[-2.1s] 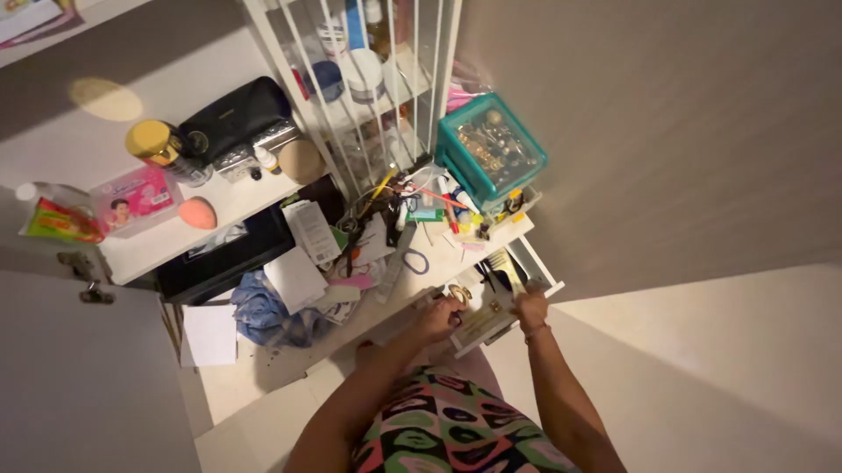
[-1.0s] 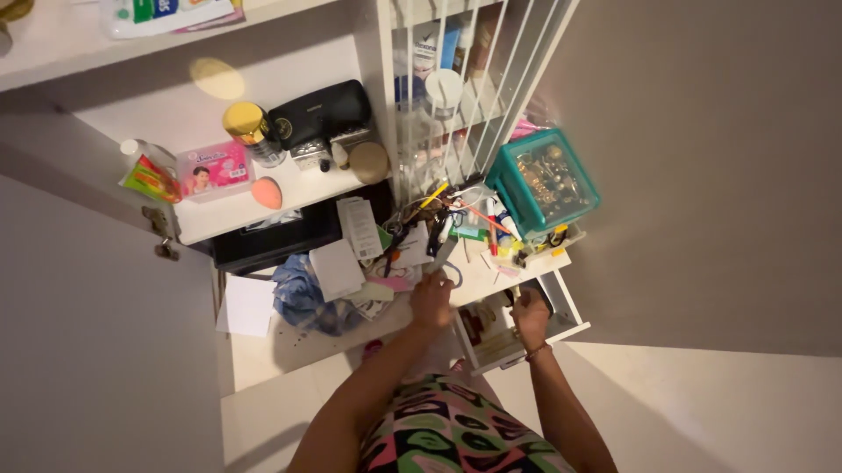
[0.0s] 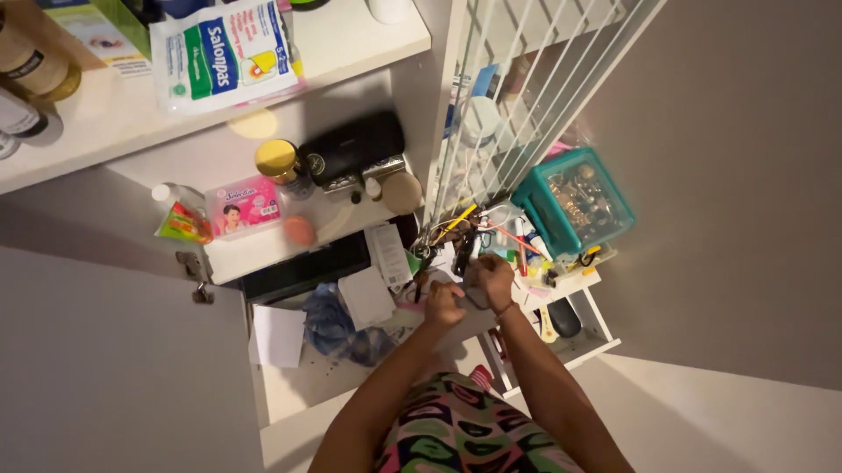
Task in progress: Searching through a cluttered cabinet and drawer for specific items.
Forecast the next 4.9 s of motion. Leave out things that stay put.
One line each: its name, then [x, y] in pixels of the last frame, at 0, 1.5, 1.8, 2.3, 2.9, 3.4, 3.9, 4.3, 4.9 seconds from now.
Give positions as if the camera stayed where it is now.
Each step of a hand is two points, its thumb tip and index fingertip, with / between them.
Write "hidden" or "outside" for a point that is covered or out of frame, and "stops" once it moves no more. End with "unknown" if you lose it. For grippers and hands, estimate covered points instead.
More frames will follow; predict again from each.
slim white pen-like tube: hidden [540, 331] [560, 345] [555, 345] [550, 343] [528, 350] stops
left hand: [460, 312]/[462, 297] [520, 310]/[520, 300] [514, 321]/[516, 312] [515, 335]/[520, 327] [504, 331]/[513, 320] [452, 322]/[451, 305] [451, 326]/[453, 309] [455, 325]/[461, 317] [460, 311]/[466, 306]
right hand: [474, 261]/[480, 259] [562, 349]/[562, 341] [576, 359]/[578, 348] [569, 343]/[562, 338] [557, 335]/[564, 336] [531, 320]/[530, 311] [529, 283]/[536, 268] [528, 270]/[542, 264] [539, 276]/[546, 265]

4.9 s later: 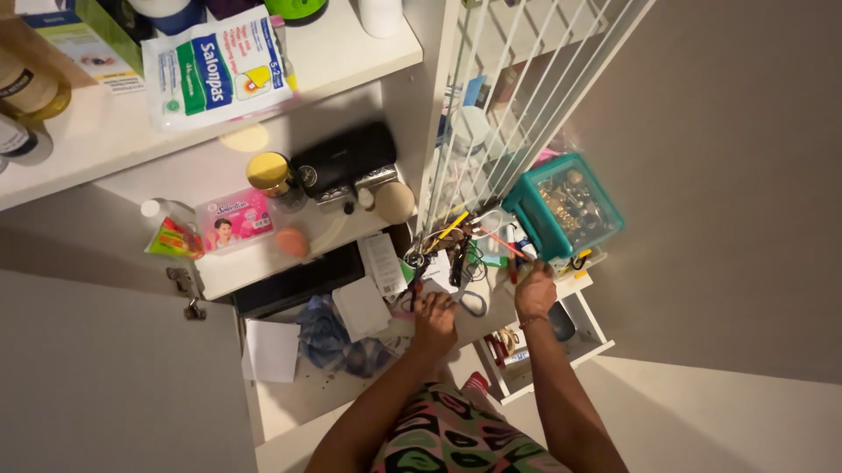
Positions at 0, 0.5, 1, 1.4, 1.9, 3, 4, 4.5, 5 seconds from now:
white tube with blue band: [522, 243] [519, 245] [527, 259] [521, 271] [534, 284] [572, 294] [573, 313] [583, 312] [575, 317]
left hand: [452, 313]/[458, 308] [452, 302]/[457, 304] [485, 280]/[481, 263] [514, 256]/[512, 252] [523, 274]/[518, 264] [560, 312]/[555, 306] [611, 291]/[591, 300] [610, 311]/[594, 309] [594, 311]/[592, 304]
right hand: [529, 277]/[535, 266] [531, 263]/[533, 261] [552, 290]/[553, 287] [554, 301]/[554, 294] [580, 304]/[579, 295] [627, 288]/[624, 281] [558, 359]/[570, 347] [621, 332]/[629, 310] [598, 319]/[604, 315]

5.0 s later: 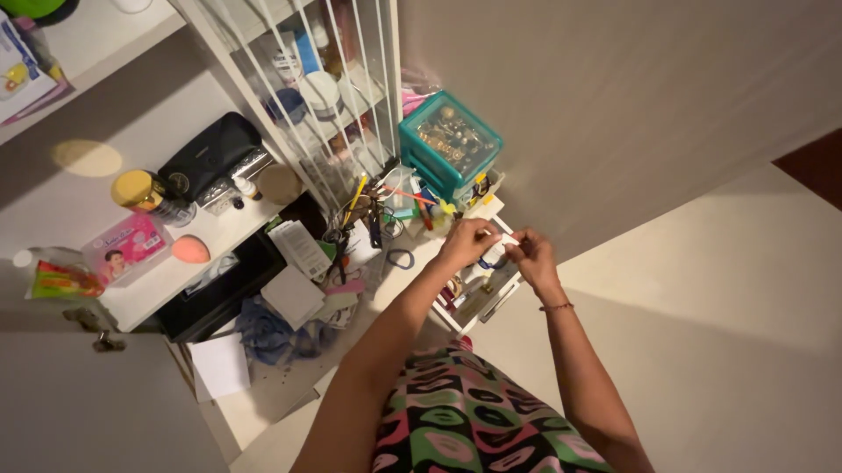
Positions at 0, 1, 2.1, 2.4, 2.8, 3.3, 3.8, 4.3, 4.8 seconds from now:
white tube with blue band: [493, 254] [481, 292] [472, 295] stops
small blue container: hidden hidden hidden [439, 213] [504, 259] [494, 261] [485, 274] [490, 280] [475, 254]
left hand: [499, 241]/[496, 235] [438, 273]/[440, 268] [402, 280]/[411, 268] [412, 273]/[418, 265] [446, 278]/[453, 273] [470, 302]/[473, 302] [473, 322]/[469, 322] [478, 332]/[473, 335] [458, 313]/[455, 315]
right hand: [507, 247]/[511, 242] [493, 286]/[492, 274] [426, 214]/[438, 212] [434, 210]/[446, 207] [516, 256]/[523, 261] [507, 266]/[513, 266] [494, 282]/[501, 276] [498, 289]/[506, 285] [483, 267]/[488, 258]

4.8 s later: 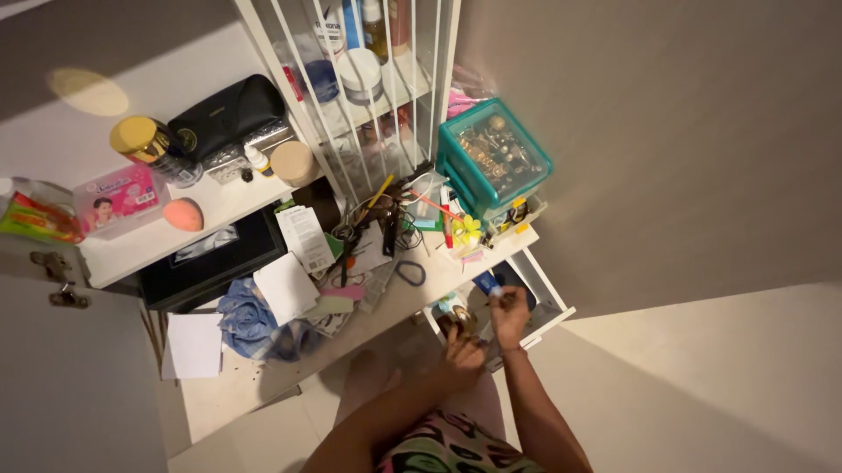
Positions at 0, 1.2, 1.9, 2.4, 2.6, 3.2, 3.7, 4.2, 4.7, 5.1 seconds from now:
long black hair clip: [389, 234] [389, 234] [383, 246] [383, 242] [378, 252] [385, 281] [502, 304] [499, 313] [516, 286] [516, 288]
left hand: [457, 344]/[454, 345] [387, 312]/[387, 289] [306, 302]/[300, 279] [339, 269]/[332, 253] [342, 236]/[340, 238] [319, 239]/[319, 235] [385, 269]/[341, 261] [437, 303]/[429, 273] [469, 332]/[477, 322] [479, 323]/[484, 320]
right hand: [494, 299]/[502, 292] [482, 301]/[481, 290] [352, 264]/[369, 250] [372, 252]/[370, 242] [368, 261]/[366, 246] [395, 281]/[388, 272] [500, 318]/[507, 318] [500, 330]/[507, 324] [526, 299]/[533, 294] [531, 295]/[536, 289]

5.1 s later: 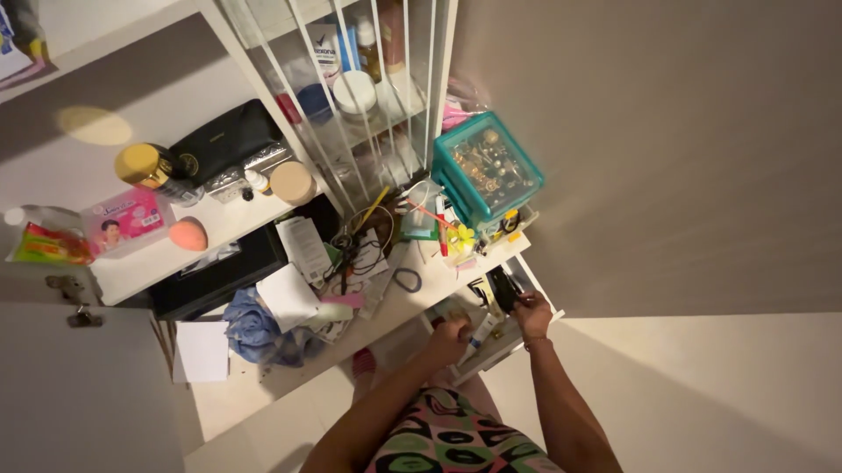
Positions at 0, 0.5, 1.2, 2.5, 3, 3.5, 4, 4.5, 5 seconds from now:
brown fabric scrunchie: [378, 223] [378, 223] [378, 223] [372, 226] [371, 218] [370, 215] [339, 262] [354, 279] [383, 286]
yellow pencil: [374, 205] [374, 205] [374, 205] [374, 205] [374, 205] [363, 249] [367, 248] stops
left hand: [467, 336]/[471, 332] [466, 342]/[470, 331] [460, 346]/[462, 331] [308, 331]/[314, 315] [308, 311]/[313, 301] [334, 280]/[329, 269] [321, 263]/[307, 255] [354, 276]/[335, 268] [356, 284]/[347, 267]
right hand: [517, 303]/[521, 297] [519, 300]/[522, 296] [522, 288]/[527, 279] [359, 233]/[367, 232] [351, 210]/[356, 212] [382, 217]/[383, 206] [333, 259]/[332, 249] [442, 264]/[445, 248] [444, 253]/[443, 245]

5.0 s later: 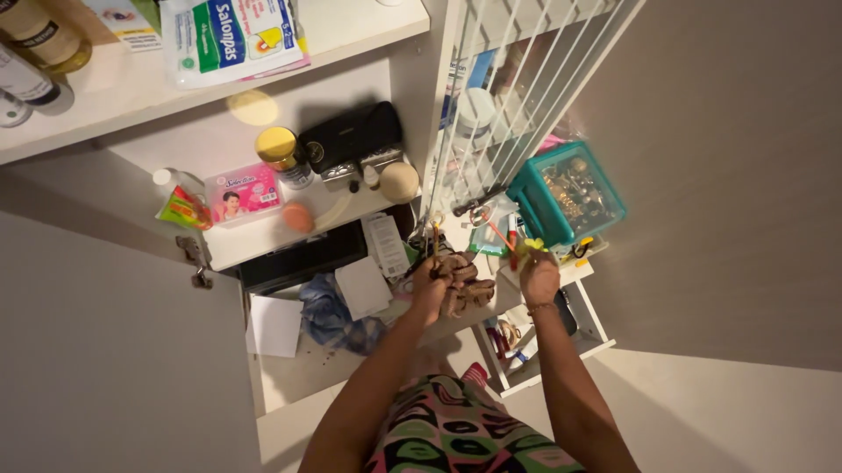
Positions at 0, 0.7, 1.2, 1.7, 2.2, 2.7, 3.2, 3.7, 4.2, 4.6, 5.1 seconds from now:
white drawer: [545, 339] [545, 339] [545, 339] [545, 339] [545, 339] [545, 339] [545, 339] [548, 323] [519, 320] [517, 308] [517, 308]
brown fabric scrunchie: [462, 282] [487, 304] [511, 353] [571, 395] [566, 406] [552, 394] [543, 396] [541, 386] [516, 344] [511, 361] [482, 359]
yellow flower hair clip: [530, 251] [515, 328] hidden hidden hidden hidden hidden hidden hidden hidden hidden
left hand: [455, 275]/[447, 259] [481, 295]/[469, 284] [512, 345]/[506, 338] [575, 377]/[556, 366] [551, 395]/[555, 400] [513, 382]/[492, 371] [509, 378]/[506, 385] [511, 374]/[509, 377] [493, 357]/[484, 349] [479, 343]/[467, 337] [472, 338]/[471, 339]
right hand: [531, 260]/[530, 252] [519, 316]/[525, 314] [525, 342]/[524, 339] [590, 382]/[589, 378] [582, 395]/[571, 383] [563, 381]/[554, 379] [557, 378]/[548, 375] [558, 374]/[549, 378] [527, 331]/[517, 328] [503, 340]/[504, 327] [469, 331]/[481, 322]

